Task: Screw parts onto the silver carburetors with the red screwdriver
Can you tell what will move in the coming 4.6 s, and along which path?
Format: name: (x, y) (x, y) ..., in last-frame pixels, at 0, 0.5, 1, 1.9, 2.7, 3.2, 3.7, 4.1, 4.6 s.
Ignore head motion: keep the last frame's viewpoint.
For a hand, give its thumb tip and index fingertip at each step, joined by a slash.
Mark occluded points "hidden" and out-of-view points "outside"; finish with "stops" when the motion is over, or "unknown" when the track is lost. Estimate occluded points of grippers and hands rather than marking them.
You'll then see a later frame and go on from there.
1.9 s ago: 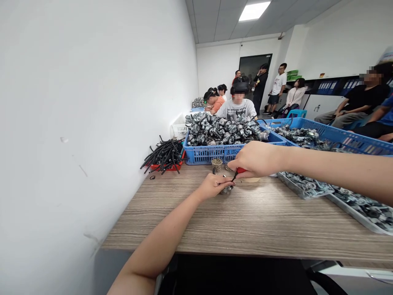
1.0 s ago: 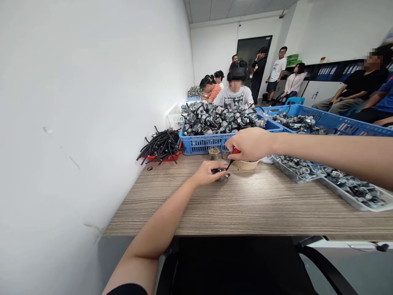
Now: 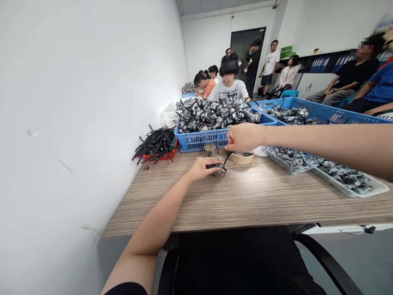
red-handled screwdriver: (230, 151) (236, 153) (263, 162) (258, 180) (268, 170) (276, 168) (267, 173) (260, 177) (261, 178)
left hand: (222, 170)/(223, 164) (221, 171)/(222, 164) (221, 171)/(222, 165) (218, 171)/(222, 163) (219, 168)/(220, 162) (236, 171)/(237, 164) unknown
right hand: (226, 148)/(236, 148) (234, 152)/(239, 149) (261, 160)/(266, 161) (259, 181)/(262, 183) (268, 176)/(269, 167) (275, 173)/(271, 165) (267, 178)/(262, 170) (263, 183)/(256, 175) (263, 185)/(258, 174)

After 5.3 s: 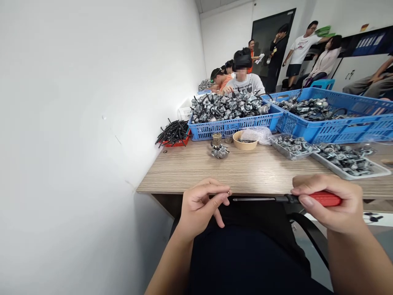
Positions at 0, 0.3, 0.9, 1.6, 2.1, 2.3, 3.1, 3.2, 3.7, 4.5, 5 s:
red-handled screwdriver: (294, 199) (298, 201) (304, 206) (308, 207) (310, 215) (314, 217) (318, 221) (319, 221) (317, 220) (277, 193) (252, 164)
small brass screw: (229, 193) (234, 198) (236, 201) (237, 205) (240, 212) (241, 213) (242, 212) (242, 213) (242, 216) (229, 192) (225, 159)
left hand: (227, 197)/(231, 191) (232, 202)/(233, 196) (234, 206)/(236, 201) (236, 210)/(238, 206) (239, 216)/(243, 212) (240, 215)/(242, 212) (243, 214)/(243, 214) (242, 214)/(243, 214) (241, 219)/(244, 217) (228, 193)/(230, 194) (223, 159)/(224, 161)
right hand: (293, 195)/(295, 197) (297, 198)/(301, 199) (306, 203)/(309, 204) (308, 203)/(313, 207) (314, 213)/(315, 217) (315, 215)/(316, 219) (318, 219)/(323, 228) (316, 218)/(322, 226) (316, 217)/(325, 224) (282, 194)/(284, 189) (257, 154)/(260, 166)

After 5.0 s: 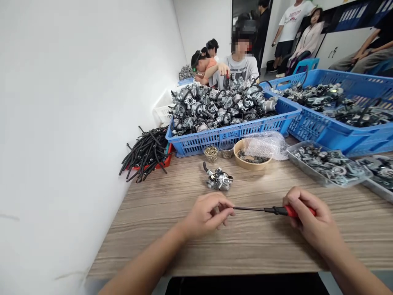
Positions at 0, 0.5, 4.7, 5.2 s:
red-handled screwdriver: (278, 211) (277, 207) (269, 196) (264, 191)
right hand: (287, 195)/(290, 211) (279, 192)/(287, 201) (270, 180)/(269, 194) (267, 170)/(266, 189)

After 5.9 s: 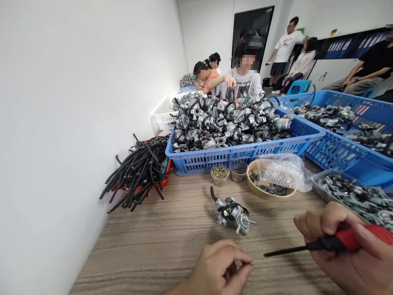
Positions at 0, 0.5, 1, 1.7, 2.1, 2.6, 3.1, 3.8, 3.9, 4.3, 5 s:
red-handled screwdriver: (329, 243) (325, 254) (321, 255) (319, 256) (319, 259) (309, 249) (315, 254) (316, 252) (316, 252) (330, 249) (289, 270)
right hand: (355, 219)/(332, 236) (342, 234)/(324, 246) (333, 234)/(320, 249) (327, 238)/(319, 253) (328, 246)/(320, 257) (315, 232)/(308, 247) (325, 236)/(313, 249) (328, 231)/(316, 247) (330, 234)/(318, 248) (352, 229)/(334, 245) (271, 274)/(268, 268)

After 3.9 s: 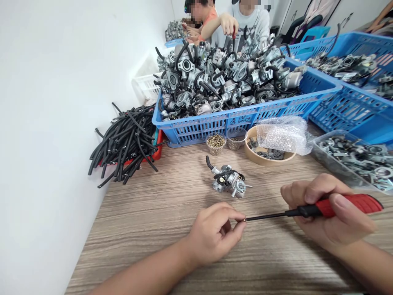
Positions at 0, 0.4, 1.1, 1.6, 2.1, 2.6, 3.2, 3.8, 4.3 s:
red-handled screwdriver: (313, 211) (329, 207) (280, 224) (263, 216) (262, 211) (261, 196) (270, 178) (280, 178) (392, 164)
silver carburetor: (229, 180) (229, 180) (229, 180) (229, 180) (229, 180) (229, 183) (224, 181) (230, 186) (255, 188)
left hand: (243, 225)/(245, 221) (242, 223)/(245, 219) (242, 226)/(248, 223) (239, 225)/(243, 225) (242, 220)/(249, 219) (233, 209)/(248, 196) (233, 198)/(234, 178) (241, 196)/(236, 180) (278, 202)/(261, 186)
right hand: (334, 194)/(314, 207) (361, 188)/(333, 203) (263, 228)/(260, 224) (247, 228)/(251, 223) (250, 215)/(249, 213) (256, 199)/(250, 199) (263, 181)/(258, 181) (272, 178)/(267, 177) outside/(377, 146)

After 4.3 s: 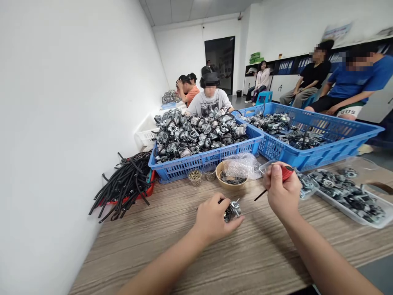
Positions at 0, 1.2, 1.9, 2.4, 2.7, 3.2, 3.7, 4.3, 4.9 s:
red-handled screwdriver: (276, 179) (338, 175) (284, 172) (250, 194) (246, 197) (243, 199) (242, 198) (244, 197) (248, 192)
silver carburetor: (229, 211) (233, 212) (234, 212) (235, 212) (235, 213) (234, 215) (234, 211) (237, 213) (242, 209)
right hand: (274, 166)/(272, 170) (359, 161)/(365, 166) (271, 173)/(273, 173) (242, 198)/(243, 198) (239, 200)/(240, 201) (234, 199)/(235, 202) (234, 200)/(235, 201) (235, 199)/(235, 201) (240, 196)/(238, 196)

